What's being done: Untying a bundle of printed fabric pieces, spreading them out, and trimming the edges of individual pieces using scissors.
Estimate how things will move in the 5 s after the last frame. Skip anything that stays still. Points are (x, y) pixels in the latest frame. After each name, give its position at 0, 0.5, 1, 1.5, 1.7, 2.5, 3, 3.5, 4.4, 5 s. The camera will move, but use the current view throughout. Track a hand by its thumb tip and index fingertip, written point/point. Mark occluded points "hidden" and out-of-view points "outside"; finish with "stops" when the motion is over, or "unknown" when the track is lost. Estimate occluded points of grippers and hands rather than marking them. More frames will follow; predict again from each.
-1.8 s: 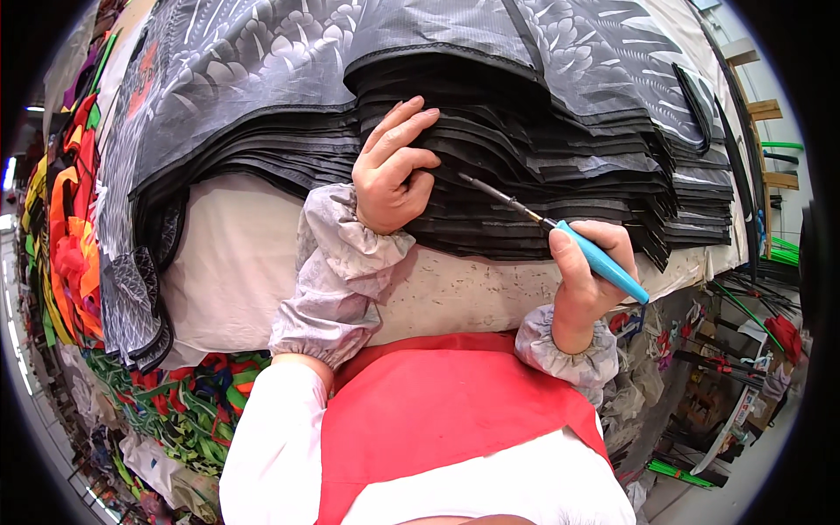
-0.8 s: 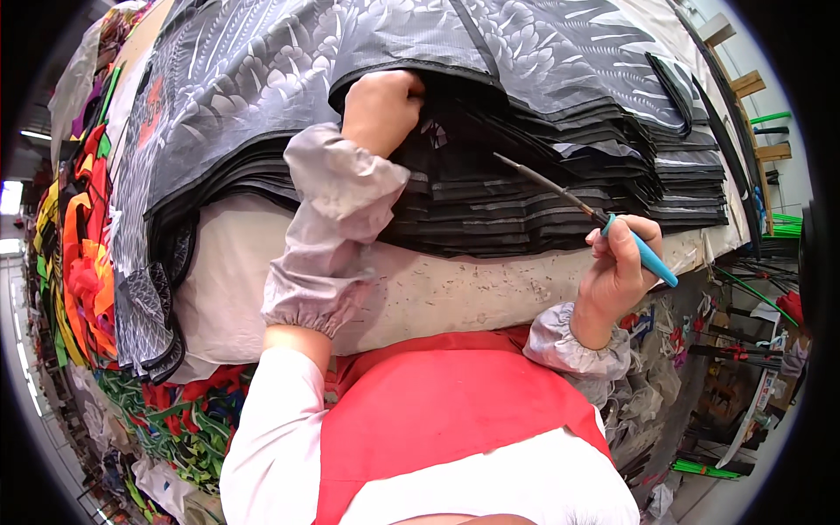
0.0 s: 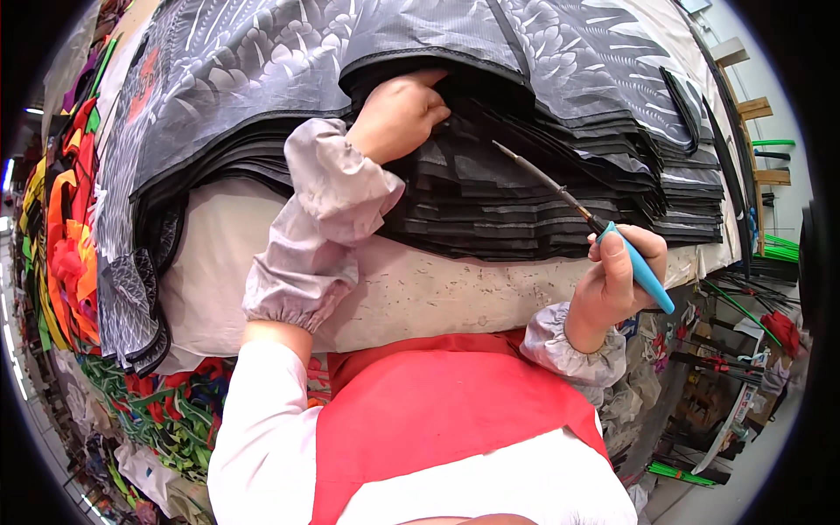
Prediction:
blue-handled soldering iron: (600, 227) (507, 201) (490, 189) (492, 190) (499, 185) (590, 255) (543, 226) (526, 214) (559, 232) (613, 262)
stack of grey printed fabric pieces with black edging: (433, 81) (422, 81) (418, 82) (419, 81) (417, 82) (429, 97) (431, 100) (428, 102) (430, 98) (442, 73)
left hand: (446, 120)/(441, 111) (445, 113)/(440, 113) (448, 112)/(443, 110) (449, 112)/(443, 113) (448, 112)/(443, 112) (430, 163)/(445, 152) (407, 172)/(419, 168) (405, 174)/(412, 176) (401, 167)/(404, 172) (426, 87)/(428, 74)
right hand: (613, 232)/(617, 233) (498, 203)/(522, 201) (482, 193)/(502, 189) (481, 193)/(502, 190) (488, 190)/(512, 187) (586, 262)/(609, 260) (535, 221)/(556, 221) (517, 212)/(538, 210) (551, 231)/(568, 228) (619, 266)/(630, 266)

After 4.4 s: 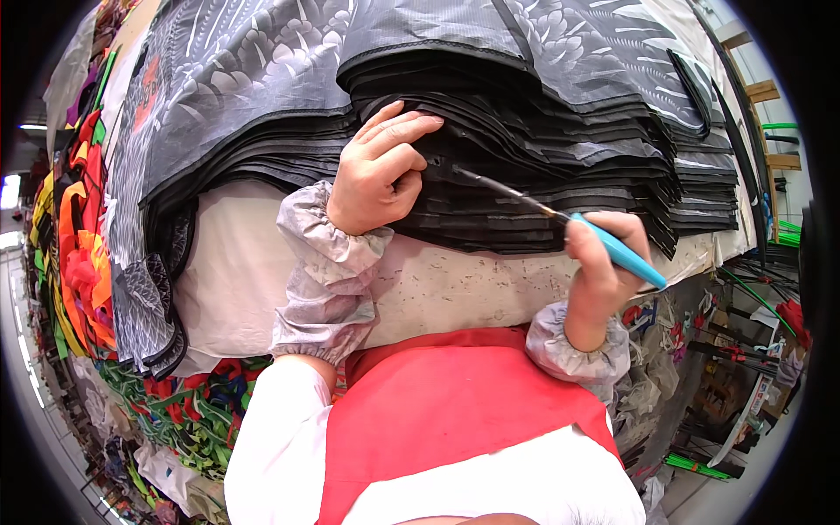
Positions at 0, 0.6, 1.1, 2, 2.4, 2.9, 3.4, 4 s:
blue-handled soldering iron: (571, 222) (627, 253) (581, 236) (499, 187) (504, 181) (631, 226) (640, 205) (657, 264)
stack of grey printed fabric pieces with black edging: (433, 89) (445, 64) (433, 67) (419, 70) (421, 68) (432, 67) (442, 59) (417, 67)
left hand: (408, 161)/(411, 166) (430, 79)/(430, 65) (440, 129)/(446, 117) (444, 106)/(441, 110) (445, 107)/(444, 111) (450, 115)/(445, 109) (495, 111)/(496, 105) (427, 170)/(437, 131)
right hand: (563, 221)/(580, 218) (634, 257)/(645, 256) (577, 238)/(600, 238) (495, 192)/(517, 190) (491, 184)/(517, 185) (648, 244)/(649, 233) (667, 222)/(652, 213) (683, 282)/(673, 266)

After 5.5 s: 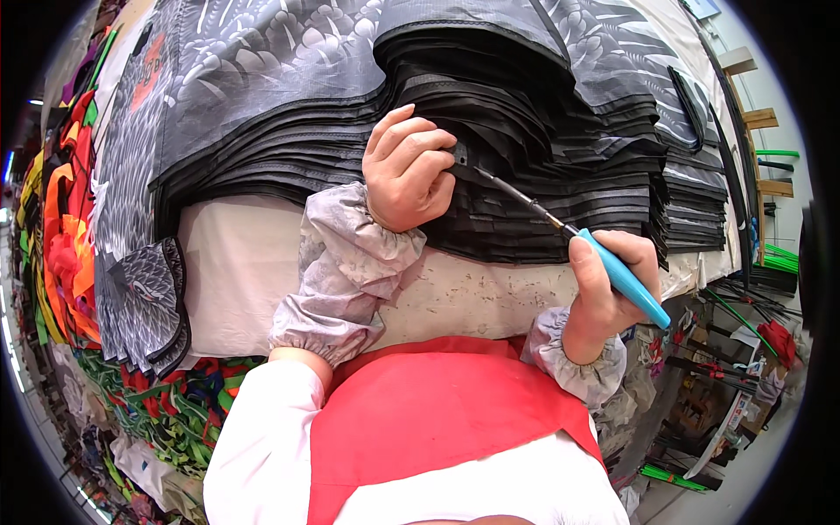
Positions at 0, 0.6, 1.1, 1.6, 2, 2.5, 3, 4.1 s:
blue-handled soldering iron: (577, 234) (568, 241) (621, 261) (626, 265) (603, 246) (551, 198) (547, 187) (539, 180)
left hand: (430, 161)/(447, 158) (432, 159)/(445, 158) (480, 62)/(474, 55) (478, 155)/(489, 142) (489, 93)/(479, 87) (480, 97)/(470, 97) stops
right hand: (576, 235)/(600, 235) (575, 245)/(596, 244) (624, 269)/(637, 267) (632, 271)/(646, 272) (597, 246)/(623, 251) (538, 194)/(566, 201) (534, 185)/(561, 189) (529, 183)/(555, 183)

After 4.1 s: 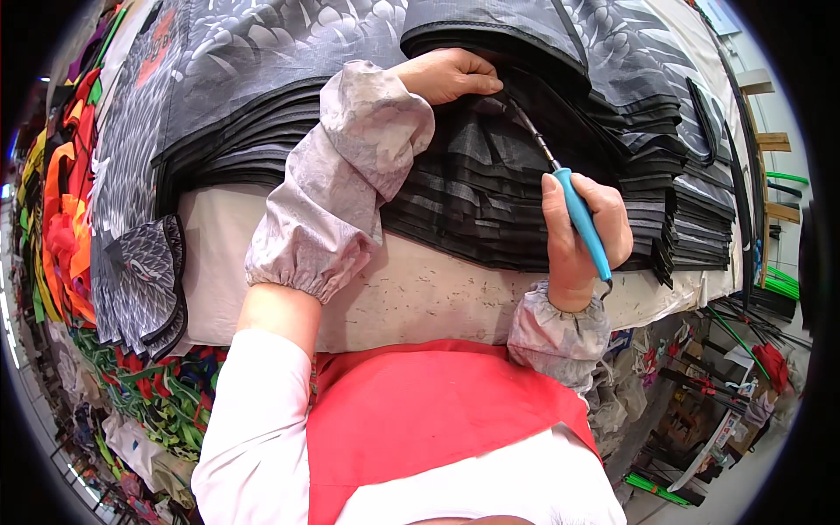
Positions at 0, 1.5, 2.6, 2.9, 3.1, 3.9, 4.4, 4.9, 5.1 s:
blue-handled soldering iron: (562, 176) (599, 214) (561, 185) (578, 206) (572, 204) (631, 255) (602, 238) (569, 206) (566, 202)
stack of grey printed fabric pieces with black edging: (475, 60) (473, 76) (472, 77) (472, 76) (472, 76) (482, 71) (482, 65) stops
left hand: (501, 89)/(490, 93) (476, 151)/(484, 144) (468, 160)/(468, 160) unknown
right hand: (551, 178)/(578, 180) (603, 209)/(618, 221) (570, 178)/(584, 190) (584, 196)/(597, 204) (572, 196)/(588, 202) (633, 256)/(650, 260) (593, 235)/(620, 245) (557, 204)/(583, 210) (554, 200)/(581, 208)

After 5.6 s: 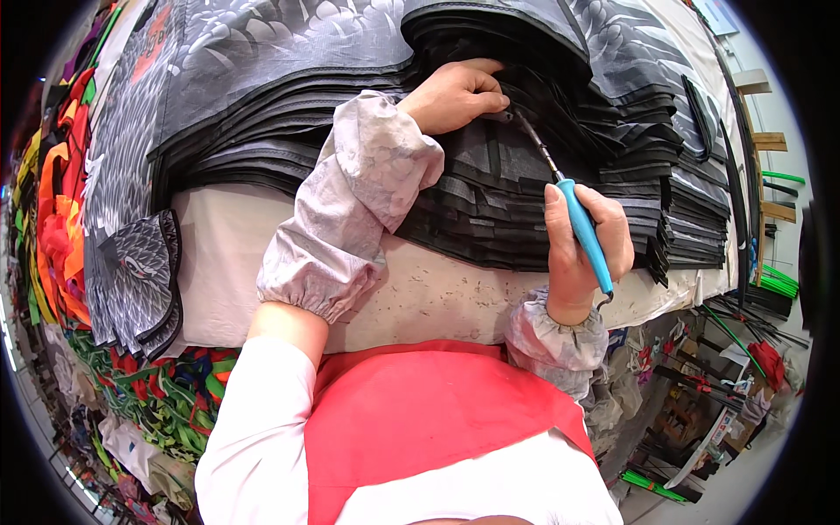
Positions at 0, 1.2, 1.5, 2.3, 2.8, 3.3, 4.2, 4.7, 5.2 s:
blue-handled soldering iron: (566, 188) (580, 212) (573, 209) (577, 224) (572, 209) (574, 224) (644, 268) (567, 238) (552, 217)
stack of grey printed fabric pieces with black edging: (474, 59) (475, 76) (472, 78) (471, 78) (469, 77) (476, 75) (490, 70) (472, 69) (470, 67)
left hand: (505, 104)/(499, 106) (464, 167)/(485, 141) stops
right hand: (554, 188)/(582, 193) (579, 209)/(597, 213) (570, 204)/(588, 208) (577, 219)/(594, 223) (573, 207)/(590, 211) (572, 221)/(588, 225) (655, 273)/(657, 274) (554, 240)/(583, 244) (538, 219)/(566, 222)

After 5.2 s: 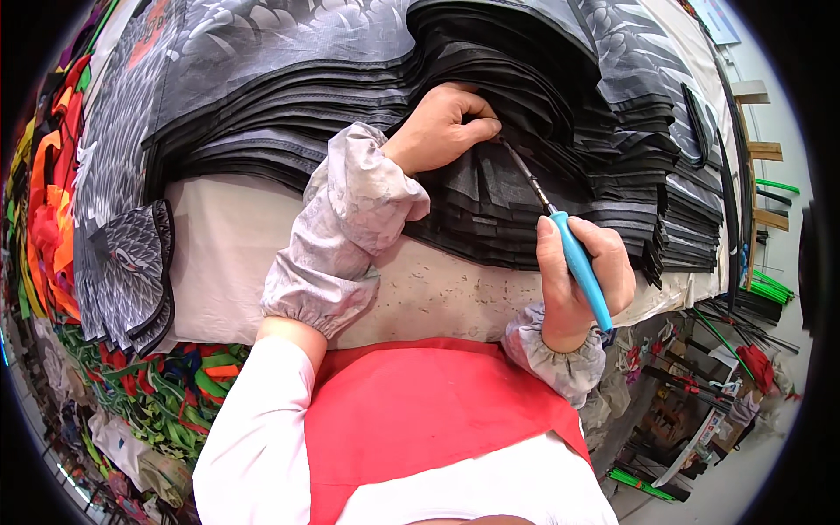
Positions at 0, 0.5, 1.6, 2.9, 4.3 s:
blue-handled soldering iron: (559, 219) (565, 215) (591, 262) (573, 249) (587, 264)
right hand: (546, 220)/(573, 225) (549, 217)/(580, 221) (590, 262)/(612, 264) (574, 245)/(589, 249) (577, 264)/(607, 270)

